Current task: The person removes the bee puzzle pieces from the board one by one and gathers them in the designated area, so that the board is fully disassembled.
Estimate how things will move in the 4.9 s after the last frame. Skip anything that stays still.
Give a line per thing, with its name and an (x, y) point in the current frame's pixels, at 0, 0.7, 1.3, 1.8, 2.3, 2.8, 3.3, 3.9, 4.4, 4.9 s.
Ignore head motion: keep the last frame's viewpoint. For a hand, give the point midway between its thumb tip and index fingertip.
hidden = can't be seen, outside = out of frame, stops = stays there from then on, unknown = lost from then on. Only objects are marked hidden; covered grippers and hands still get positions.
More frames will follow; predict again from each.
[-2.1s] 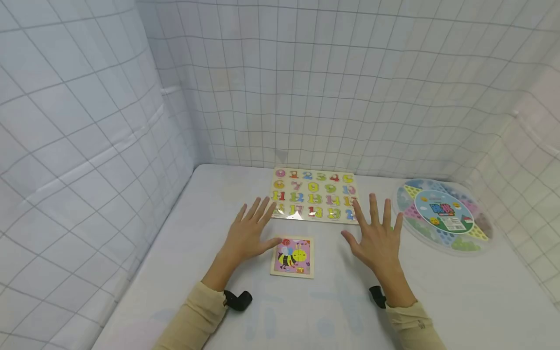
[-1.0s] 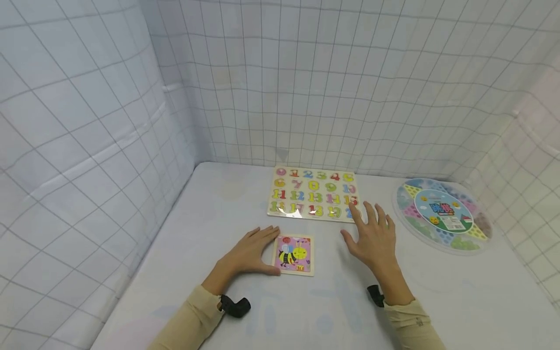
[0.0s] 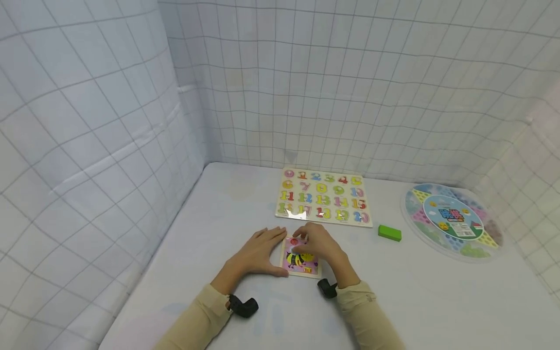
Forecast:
pink puzzle piece with red flower: (294, 243) (294, 242) (295, 242) (295, 242) (295, 240) (295, 240) (295, 240) (295, 240) (319, 243) (337, 246)
right hand: (285, 245) (282, 246) (281, 246) (281, 246) (282, 244) (281, 243) (281, 243) (281, 242) (311, 244) (328, 246)

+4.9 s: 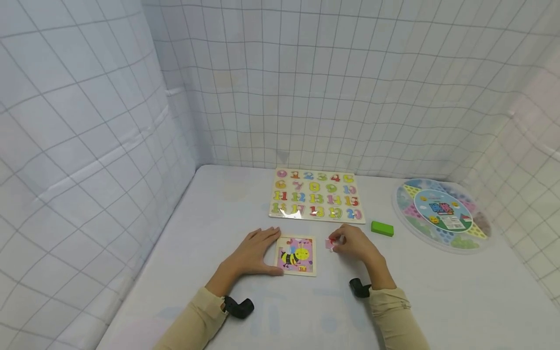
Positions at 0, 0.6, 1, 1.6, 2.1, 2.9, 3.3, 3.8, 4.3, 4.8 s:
right hand: (322, 245) (316, 243) (296, 242) (284, 244) stops

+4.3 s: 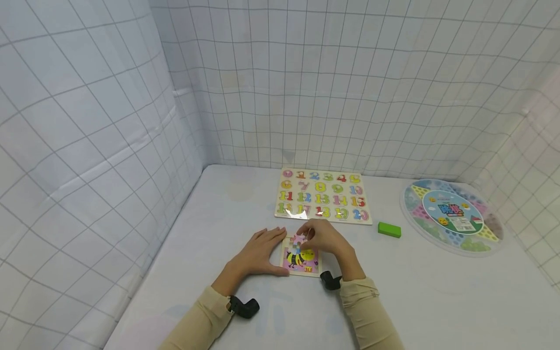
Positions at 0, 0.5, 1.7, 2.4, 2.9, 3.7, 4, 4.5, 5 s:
pink puzzle piece with blue wing tip: (299, 239) (300, 240) (352, 246) (350, 245) (350, 244) hidden hidden hidden hidden
right hand: (289, 241) (290, 243) (343, 247) (342, 246) (338, 245) (303, 244) stops

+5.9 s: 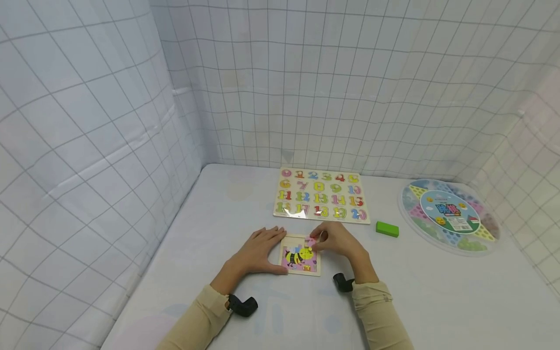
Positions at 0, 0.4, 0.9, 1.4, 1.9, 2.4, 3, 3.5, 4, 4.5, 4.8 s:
pink corner puzzle piece with bee antennae: (311, 242) (312, 243) (316, 243) (359, 246) (363, 246) stops
right hand: (302, 244) (303, 244) (309, 244) (350, 246) (356, 246) (355, 246) (327, 245) (284, 250) (277, 253) stops

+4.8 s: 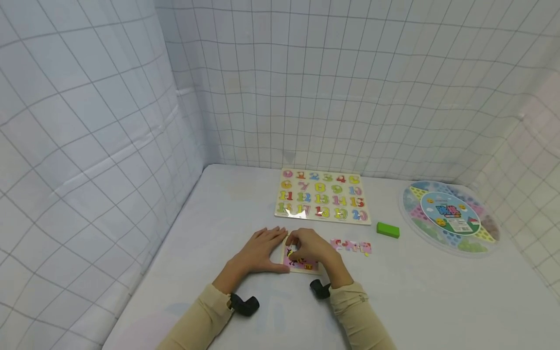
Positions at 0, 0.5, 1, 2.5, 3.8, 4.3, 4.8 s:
pink puzzle piece with bee tail: (291, 252) (291, 253) (291, 251) (327, 252) (337, 256) stops
right hand: (279, 252) (281, 252) (281, 250) (316, 252) (327, 258) (323, 256) (301, 252)

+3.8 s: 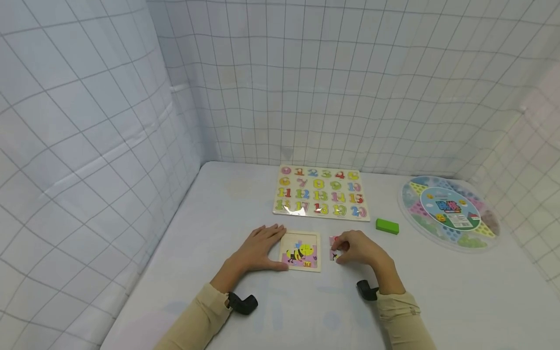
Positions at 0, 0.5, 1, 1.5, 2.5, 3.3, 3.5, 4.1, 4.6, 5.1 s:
puzzle piece with striped bee body: (299, 251) (299, 251) (299, 251) (300, 251) (301, 250) (300, 249) (300, 249) (313, 250) (345, 253) (353, 256)
right hand: (326, 256) (322, 254) (299, 250) (290, 251) (292, 249) (291, 249) (292, 248) (305, 250) (338, 252) (344, 256)

